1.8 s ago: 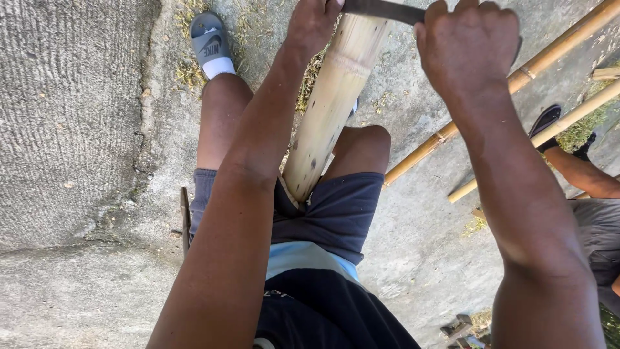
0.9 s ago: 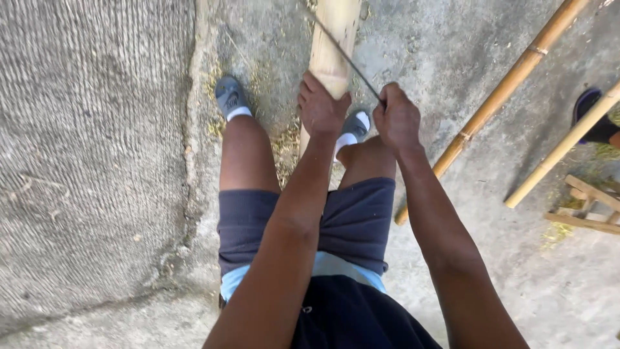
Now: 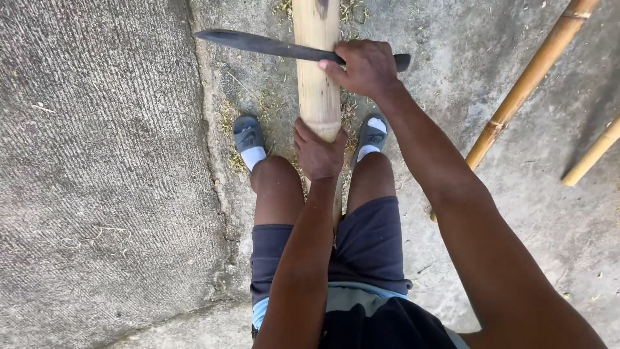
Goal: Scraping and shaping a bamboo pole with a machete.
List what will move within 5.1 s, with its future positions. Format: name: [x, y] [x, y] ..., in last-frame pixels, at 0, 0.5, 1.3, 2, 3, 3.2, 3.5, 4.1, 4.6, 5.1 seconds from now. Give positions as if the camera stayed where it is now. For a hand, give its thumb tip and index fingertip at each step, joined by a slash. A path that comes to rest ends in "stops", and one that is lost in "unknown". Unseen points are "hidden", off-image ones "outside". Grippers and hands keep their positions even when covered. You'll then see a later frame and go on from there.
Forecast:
machete: [302, 52] [331, 11] [335, 9] [349, 2] [348, 11] [349, 12] [329, 9] [334, 3] [327, 5] [338, 2]
right hand: [322, 56]/[346, 56] [332, 29]/[351, 41] [345, 19]/[353, 36] [347, 17]/[350, 42] [348, 34]/[341, 45] [347, 32]/[344, 50] [341, 26]/[343, 48] [341, 21]/[340, 42] [338, 20]/[341, 42] [341, 16]/[338, 27]

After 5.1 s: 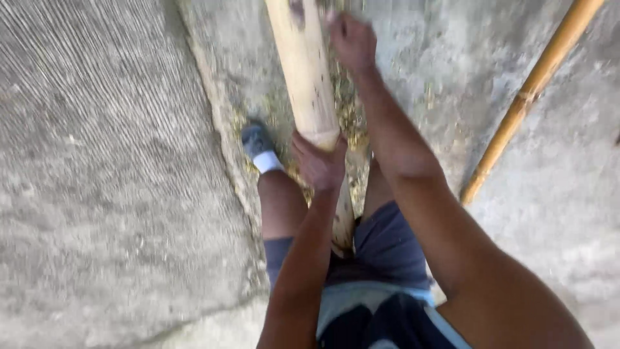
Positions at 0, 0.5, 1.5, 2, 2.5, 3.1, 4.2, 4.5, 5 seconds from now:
machete: [326, 6] [331, 7] [327, 9] [321, 17] [304, 19] [300, 14] outside [314, 3] outside
thick pale bamboo pole: [310, 95] [309, 98] [310, 99] [309, 109] [310, 110] [307, 109] [309, 90] [306, 98] [310, 98]
right hand: [331, 20]/[332, 31] [327, 20]/[334, 39] [330, 37]/[333, 53] [329, 38]/[333, 62] [326, 43]/[331, 60] [327, 42]/[330, 60] [336, 36]/[339, 55] [334, 35]/[334, 54] [332, 29]/[333, 45]

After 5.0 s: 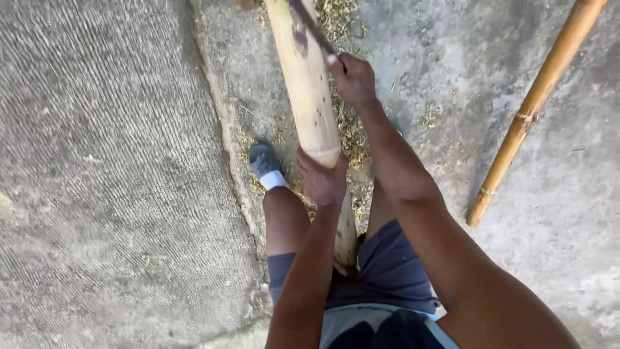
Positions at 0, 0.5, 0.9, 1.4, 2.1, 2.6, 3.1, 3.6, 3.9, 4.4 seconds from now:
machete: [310, 23] [331, 32] [326, 29] [311, 37] [317, 32] [336, 29] [341, 26] [342, 25] [346, 26] [338, 41]
right hand: [335, 50]/[336, 65] [339, 51]/[345, 71] [340, 45]/[348, 61] [334, 52]/[352, 63] [338, 49]/[352, 66] [342, 50]/[356, 63] [342, 50]/[352, 65] [345, 52]/[348, 75] [351, 55]/[356, 78] [361, 82]/[368, 79]

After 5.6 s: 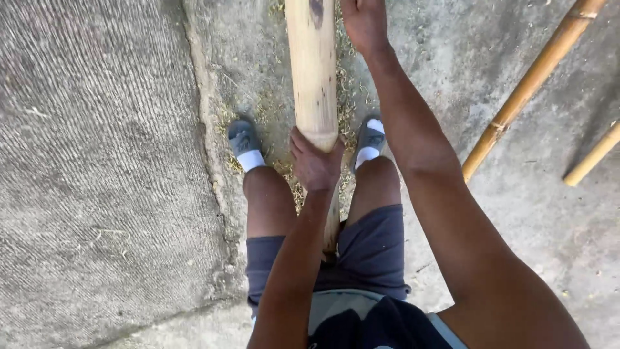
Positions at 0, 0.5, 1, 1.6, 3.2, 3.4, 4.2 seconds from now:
machete: hidden hidden hidden [334, 14] [317, 20] [314, 30] [302, 80]

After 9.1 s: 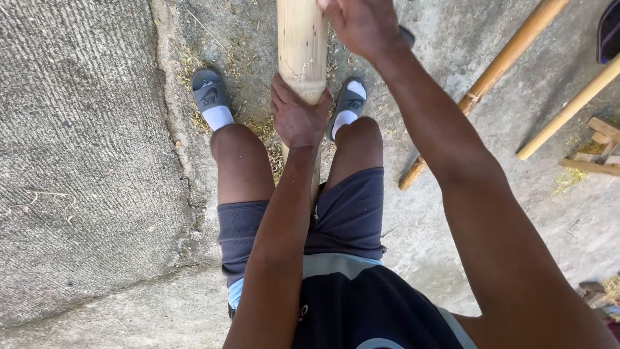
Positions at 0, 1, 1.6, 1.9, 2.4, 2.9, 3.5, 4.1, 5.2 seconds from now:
machete: hidden [332, 32] [323, 43] [324, 43] [286, 74] [303, 48] [284, 67] [310, 43] [298, 44]
thick pale bamboo pole: [302, 63] [306, 87] [307, 94] [303, 94] [302, 94] [303, 89] [301, 92] [300, 84] [297, 91]
left hand: [330, 93]/[273, 74] [328, 144]/[280, 127] [328, 142]/[278, 126] [328, 144]/[277, 128] [327, 140]/[278, 124] [326, 137]/[276, 121] stops

